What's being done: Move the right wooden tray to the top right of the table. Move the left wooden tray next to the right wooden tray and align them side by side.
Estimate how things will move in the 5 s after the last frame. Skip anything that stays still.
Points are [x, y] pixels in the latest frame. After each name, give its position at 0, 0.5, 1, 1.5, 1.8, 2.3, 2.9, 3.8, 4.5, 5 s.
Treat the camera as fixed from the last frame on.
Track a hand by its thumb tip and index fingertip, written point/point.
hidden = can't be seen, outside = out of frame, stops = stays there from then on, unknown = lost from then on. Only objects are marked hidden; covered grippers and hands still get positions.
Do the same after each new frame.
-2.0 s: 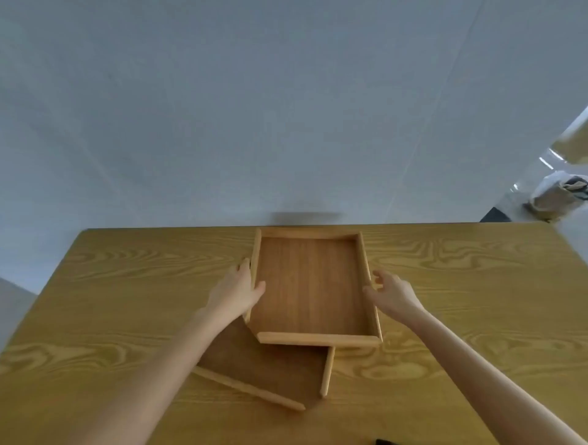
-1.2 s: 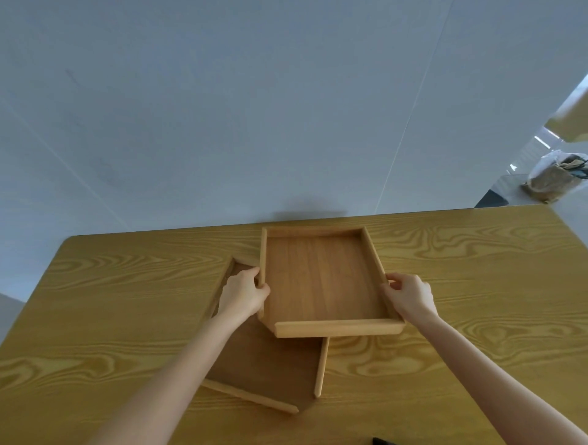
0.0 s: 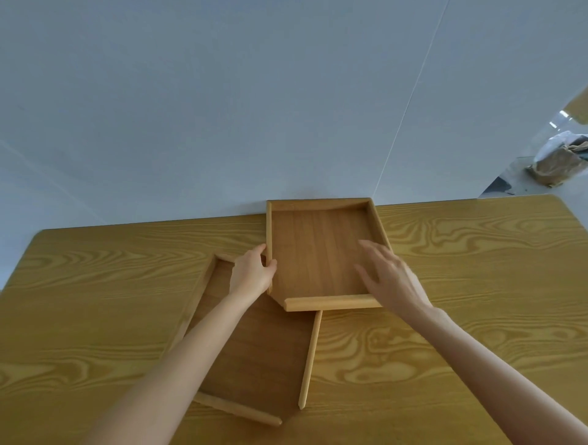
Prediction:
square wooden tray: [253, 338] [253, 332] [253, 325] [214, 378] [214, 379] [215, 378] [214, 364] [197, 364] [212, 321] [213, 275]
left hand: [275, 257]/[263, 239] [212, 302]/[196, 278] [179, 333]/[186, 293] [136, 354]/[159, 307] [140, 348]/[159, 305] [158, 350]/[162, 309] outside/[229, 409] outside [163, 403]/[185, 378] [176, 340]/[194, 324]
right hand: [357, 264]/[361, 238] [320, 305]/[312, 284] [324, 297]/[314, 285] [319, 301]/[310, 290] [315, 309]/[306, 299] [311, 314]/[289, 291] [273, 429]/[247, 409] outside [231, 405]/[229, 391] [243, 346]/[235, 329]

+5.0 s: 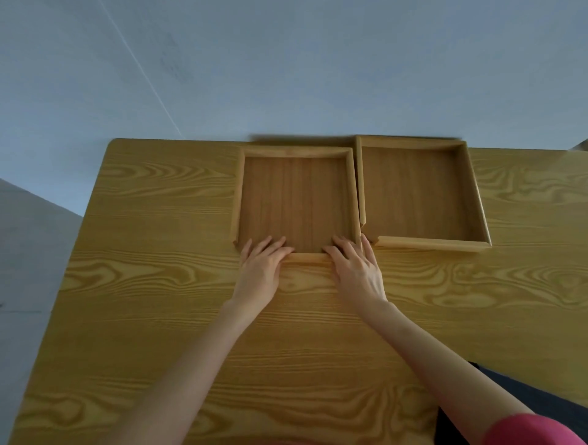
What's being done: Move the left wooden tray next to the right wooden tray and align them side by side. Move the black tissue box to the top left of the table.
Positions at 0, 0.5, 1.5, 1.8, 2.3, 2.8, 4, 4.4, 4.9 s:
square wooden tray: [296, 202] [297, 188] stops
black tissue box: [524, 408] [524, 408] [524, 408] [524, 408] [524, 408] [524, 408] [500, 402] [490, 398] [407, 376]
left hand: [279, 256]/[291, 244] [282, 236]/[293, 226] [281, 235]/[293, 225] [282, 235]/[294, 224] [294, 255]/[294, 220] [322, 316]/[321, 259] [526, 431]/[482, 364] [511, 429]/[439, 378] [396, 406]/[339, 367]
right hand: [338, 267]/[331, 252] [340, 251]/[333, 235] [340, 245]/[327, 221] [343, 243]/[329, 220] [339, 264]/[338, 228] [362, 321]/[378, 277] outside outside [494, 423]/[497, 390]

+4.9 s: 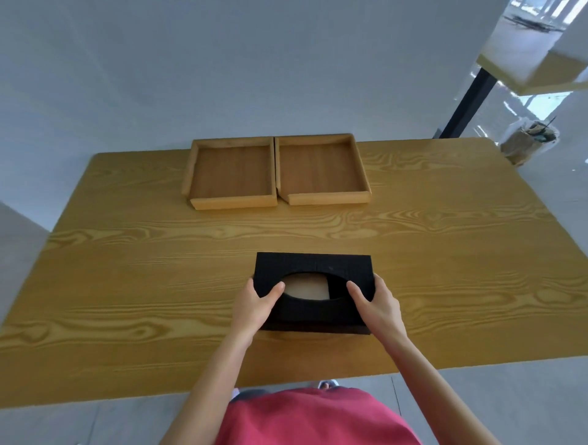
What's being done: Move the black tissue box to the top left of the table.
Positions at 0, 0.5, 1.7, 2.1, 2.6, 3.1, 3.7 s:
black tissue box: [313, 291] [211, 275] [162, 269] [144, 243] [138, 203] [128, 167] [128, 158]
left hand: [278, 277]/[247, 269] [162, 263]/[149, 262] [119, 280]/[116, 269] [107, 248]/[105, 243] [109, 209]/[99, 195] [106, 175]/[94, 156] [107, 165]/[95, 143]
right hand: [345, 278]/[358, 269] [228, 257]/[249, 251] [167, 290]/[168, 251] [147, 255]/[152, 223] [140, 212]/[141, 182] [131, 175]/[133, 150] [128, 165]/[129, 139]

